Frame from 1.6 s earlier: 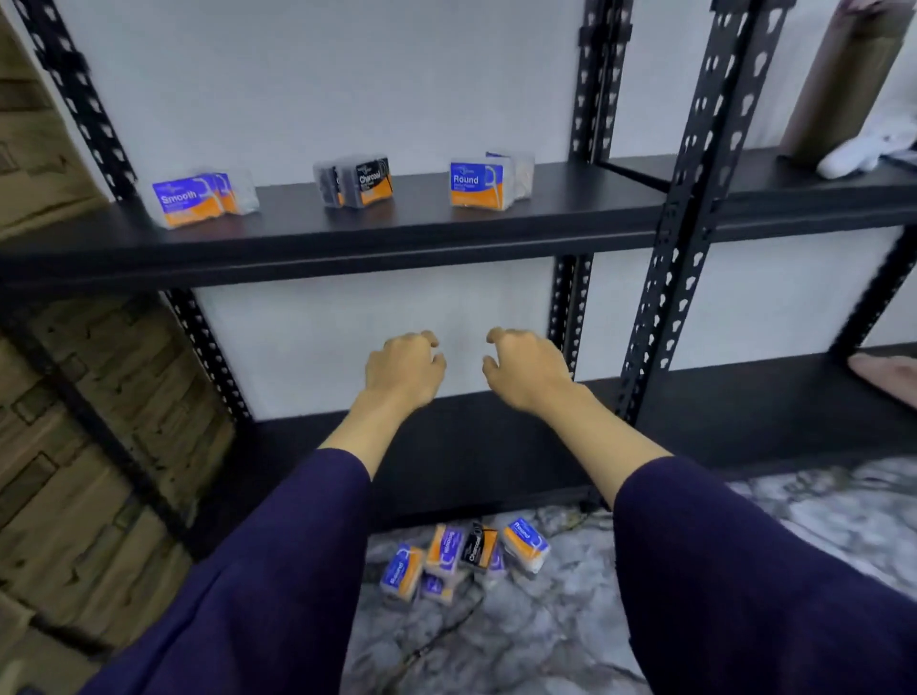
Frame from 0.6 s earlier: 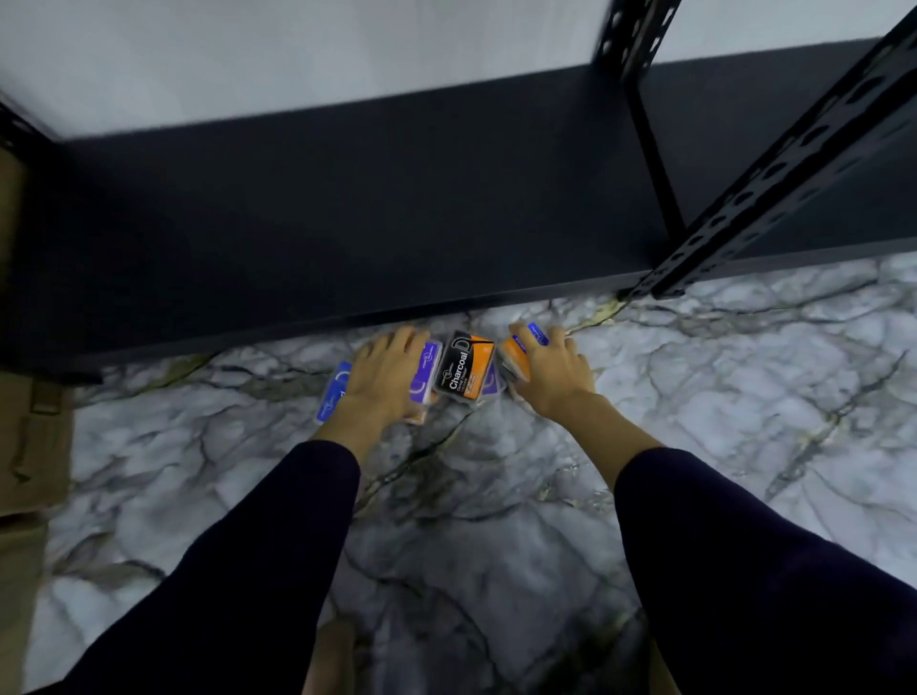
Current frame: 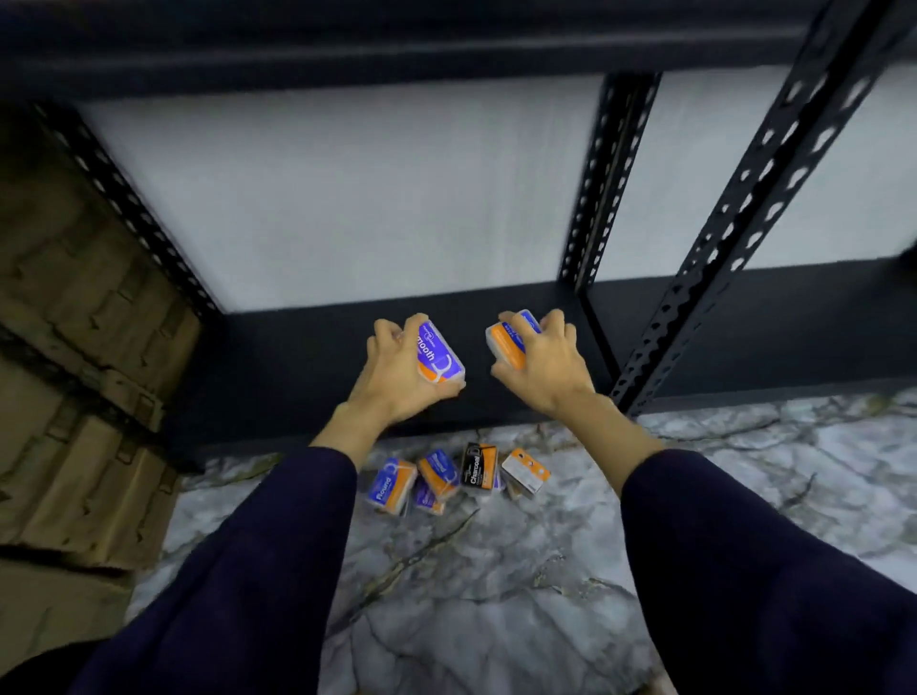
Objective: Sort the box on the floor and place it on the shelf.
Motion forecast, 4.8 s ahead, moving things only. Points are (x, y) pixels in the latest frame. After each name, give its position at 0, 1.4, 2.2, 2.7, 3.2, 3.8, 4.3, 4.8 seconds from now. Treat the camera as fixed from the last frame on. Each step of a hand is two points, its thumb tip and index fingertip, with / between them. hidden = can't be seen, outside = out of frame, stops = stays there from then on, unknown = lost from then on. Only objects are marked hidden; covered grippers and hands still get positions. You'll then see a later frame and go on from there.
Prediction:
purple Smooth floss box: (437, 354) outside outside outside outside outside stops
blue Round floss box: (512, 337) outside outside outside stops
black Charcoal floss box: (524, 470) (524, 470) (524, 470) (524, 470) (524, 470) (524, 470) (524, 470) (510, 456)
left hand: (465, 383)/(430, 320) outside outside outside outside outside (449, 353)/(445, 340) (484, 459)/(462, 443)
right hand: (495, 363)/(506, 310) outside outside outside outside outside/(375, 2) (510, 346)/(515, 332) (509, 468)/(524, 442)

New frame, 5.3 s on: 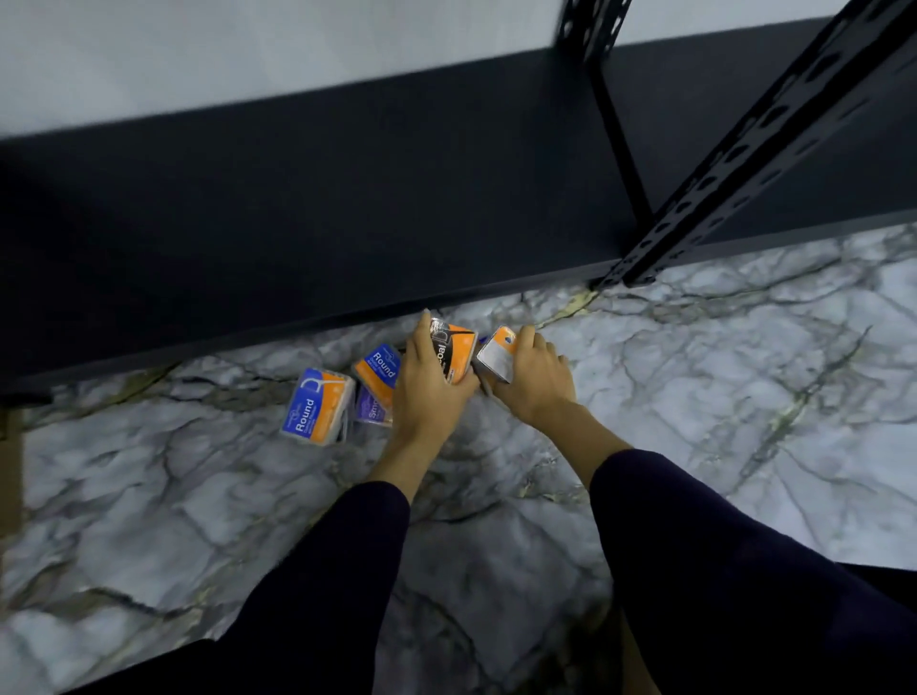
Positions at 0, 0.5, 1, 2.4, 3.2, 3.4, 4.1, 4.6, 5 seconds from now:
black Charcoal floss box: (451, 350) (293, 6) hidden hidden hidden hidden hidden hidden hidden
black Charcoal floss box: (497, 354) (538, 33) hidden hidden hidden hidden hidden hidden hidden
left hand: (474, 367)/(419, 310) (402, 150)/outside unknown
right hand: (480, 371)/(519, 342) (420, 132)/(579, 27) unknown

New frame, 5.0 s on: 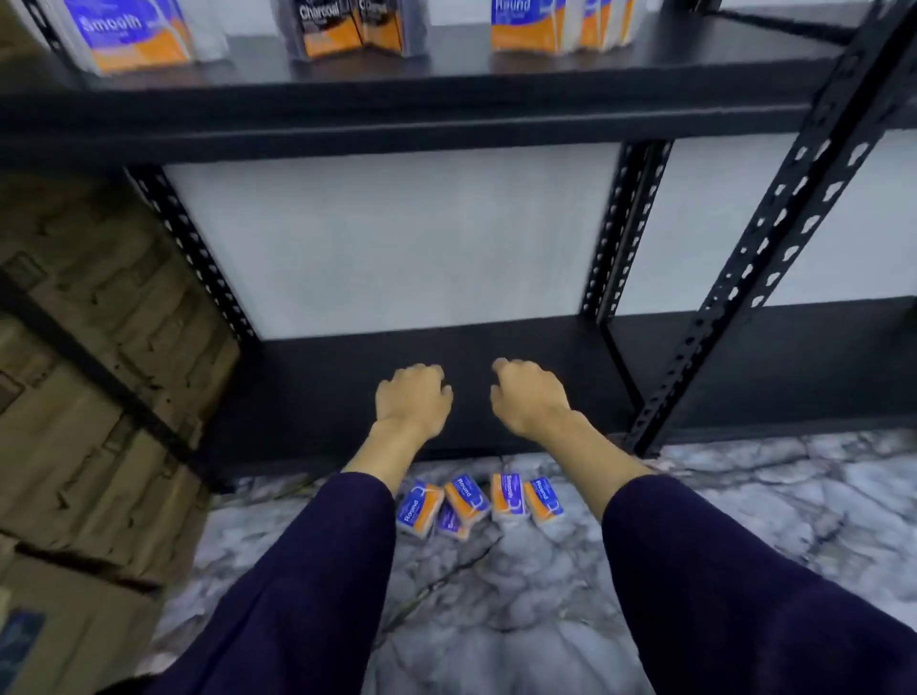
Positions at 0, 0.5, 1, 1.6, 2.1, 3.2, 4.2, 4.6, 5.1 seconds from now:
blue Round floss box: (418, 509) (426, 495) (420, 468) (395, 218) outside outside (590, 7) (574, 6) outside
blue Round floss box: (466, 497) (458, 488) (459, 459) (475, 191) outside outside outside stops
left hand: (445, 381)/(438, 375) (439, 516)/(427, 484) (420, 494)/(422, 450) (405, 257)/(380, 180) (414, 75)/outside (458, 23)/outside (501, 35)/(484, 34) (498, 34)/(486, 31) (486, 37)/(486, 34)
right hand: (501, 384)/(499, 369) (462, 498)/(461, 474) (452, 484)/(460, 440) (461, 237)/(482, 187) (549, 60)/outside (650, 14)/outside outside (538, 3)/outside (580, 12)/outside

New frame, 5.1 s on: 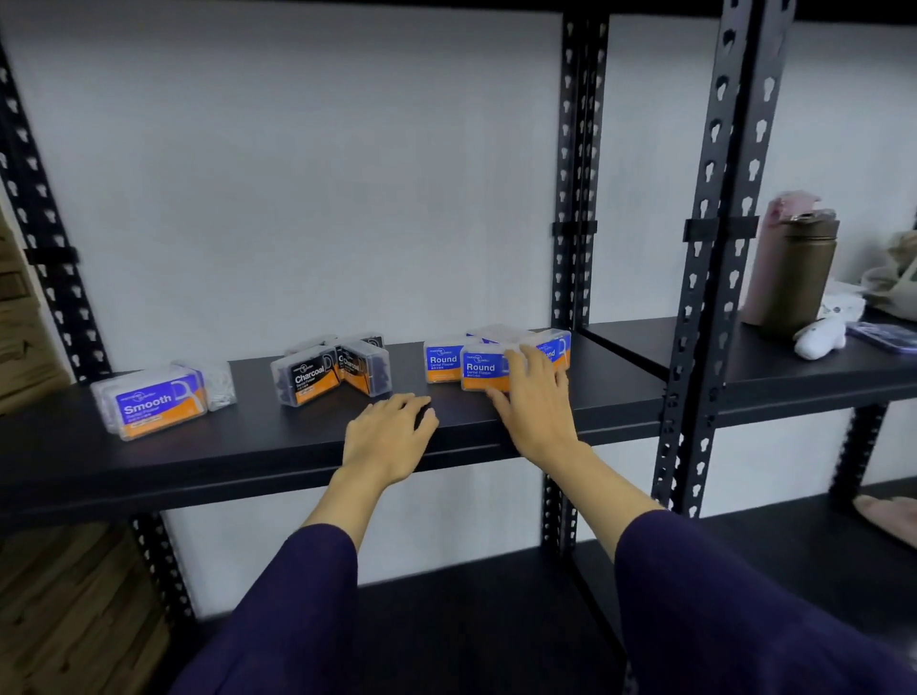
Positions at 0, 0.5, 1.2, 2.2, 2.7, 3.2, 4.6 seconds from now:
black Charcoal floss box: outside outside outside (374, 657) (330, 438) (311, 388) (307, 390)
purple Smooth floss box: outside outside outside (445, 617) (414, 426) (386, 387) (101, 410)
left hand: (430, 406)/(429, 393) (467, 574)/(464, 554) outside (403, 661)/(382, 601) (349, 410)/(315, 390) (317, 399)/(289, 360) (102, 430)/(84, 393)
right hand: (491, 385)/(508, 351) (528, 565)/(526, 537) outside (425, 625)/(436, 556) (404, 442)/(435, 375) (379, 420)/(407, 361) (343, 419)/(362, 412)

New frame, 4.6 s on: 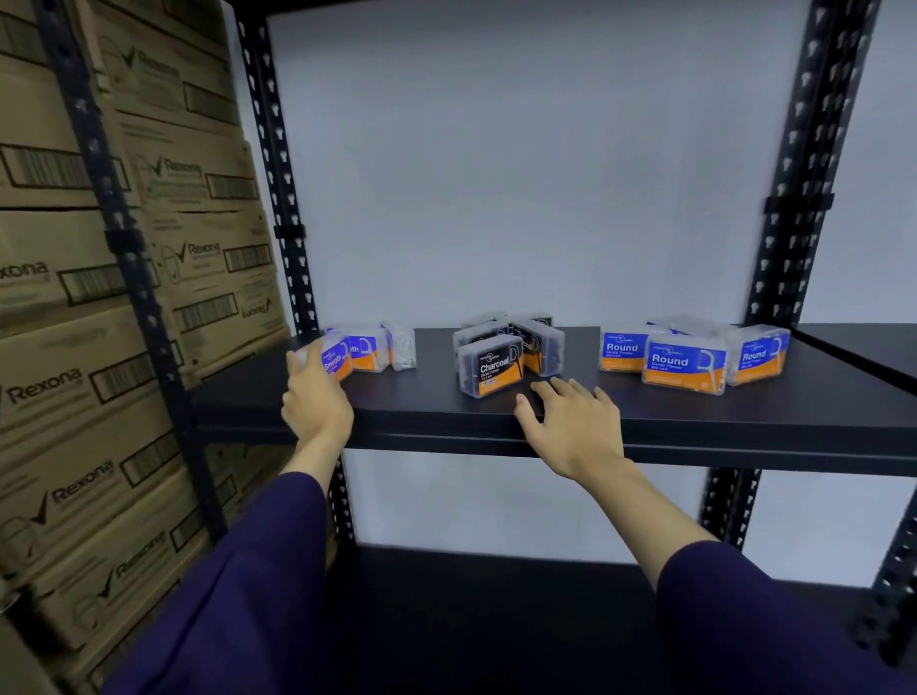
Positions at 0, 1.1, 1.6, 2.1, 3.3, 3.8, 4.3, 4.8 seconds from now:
black Charcoal floss box: outside outside outside outside (603, 532) (533, 361) (520, 365) (524, 363)
blue Round floss box: outside outside outside outside (662, 505) (692, 370) (737, 373) (750, 371)
left hand: (328, 374)/(317, 342) (576, 623)/(572, 602) outside outside (619, 570)/(581, 477) (548, 390)/(535, 328) (540, 378)/(541, 335) (559, 386)/(547, 354)
right hand: (522, 394)/(535, 391) (693, 657)/(683, 613) outside outside (666, 564)/(700, 478) (695, 402)/(714, 335) (771, 412)/(763, 329) (740, 407)/(738, 374)

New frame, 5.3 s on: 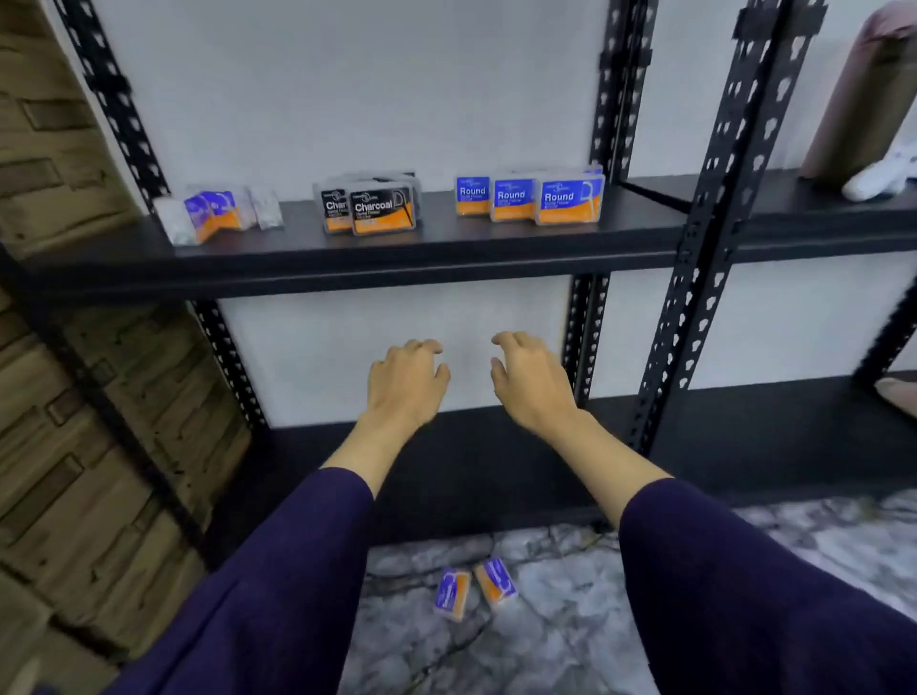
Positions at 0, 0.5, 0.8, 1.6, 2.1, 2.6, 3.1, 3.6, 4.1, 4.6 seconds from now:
purple Smooth floss box: (453, 593) (453, 593) (454, 589) (417, 462) (263, 286) (206, 212) (213, 208) (204, 208) stops
purple Smooth floss box: (496, 580) (496, 580) (492, 578) (457, 454) (355, 289) (273, 201) (263, 209) (254, 210) (246, 211) (242, 211)
left hand: (441, 357)/(437, 341) (448, 548)/(444, 551) (461, 596)/(432, 593) (418, 467)/(411, 449) (270, 286)/(242, 264) (218, 221)/(181, 190) (216, 220)/(158, 175) (205, 229)/(155, 191) (211, 242)/(150, 196) (212, 246)/(152, 199)
right hand: (499, 354)/(498, 334) (507, 542)/(506, 535) (491, 584)/(512, 580) (456, 453)/(460, 436) (350, 282)/(367, 250) (260, 203)/(280, 167) (274, 227)/(271, 192) (287, 233)/(258, 188) (270, 219)/(268, 179) (273, 227)/(245, 178)

